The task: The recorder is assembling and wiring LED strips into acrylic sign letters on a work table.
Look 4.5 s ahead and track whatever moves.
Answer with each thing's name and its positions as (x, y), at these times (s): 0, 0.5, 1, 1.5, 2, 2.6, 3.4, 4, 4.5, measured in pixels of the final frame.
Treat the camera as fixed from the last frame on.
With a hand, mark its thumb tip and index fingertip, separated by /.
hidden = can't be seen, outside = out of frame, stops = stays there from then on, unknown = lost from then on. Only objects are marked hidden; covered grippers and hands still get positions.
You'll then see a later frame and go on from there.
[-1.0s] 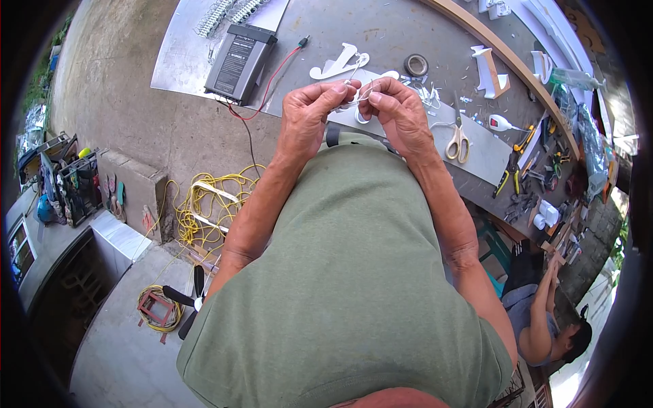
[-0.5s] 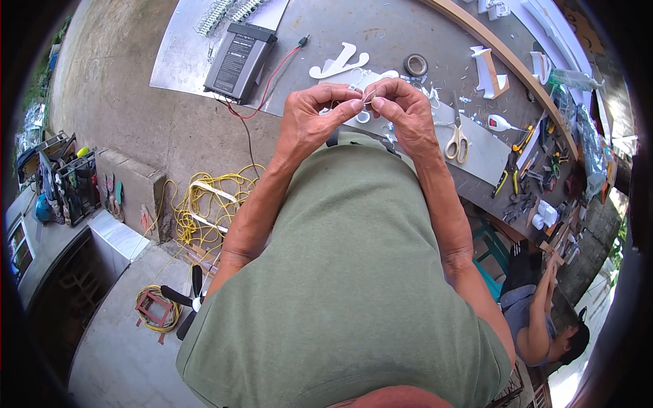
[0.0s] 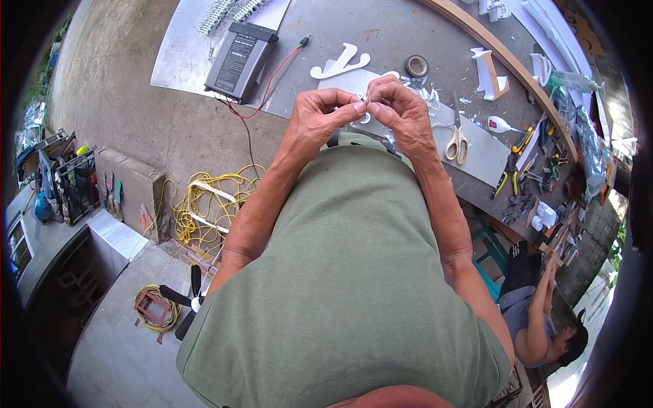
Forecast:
right hand: (371, 107)/(371, 103) (375, 101)/(372, 95) (374, 99)/(369, 93) (371, 97)/(365, 88) (372, 98)/(370, 91) (379, 105)/(383, 91) (378, 117)/(380, 115) (384, 119)/(388, 105) (383, 121)/(388, 119)

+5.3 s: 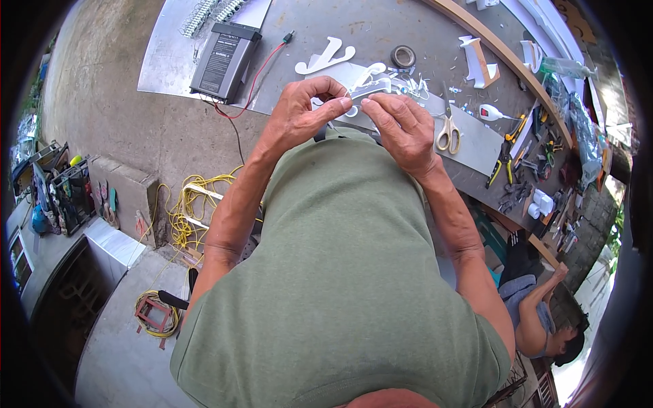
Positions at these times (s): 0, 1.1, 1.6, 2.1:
left hand: (347, 104)/(343, 104) (349, 96)/(345, 93) (351, 102)/(347, 97) (352, 117)/(350, 121)
right hand: (373, 116)/(367, 102) (367, 112)/(374, 97) (375, 108)/(372, 115) (375, 114)/(364, 104)

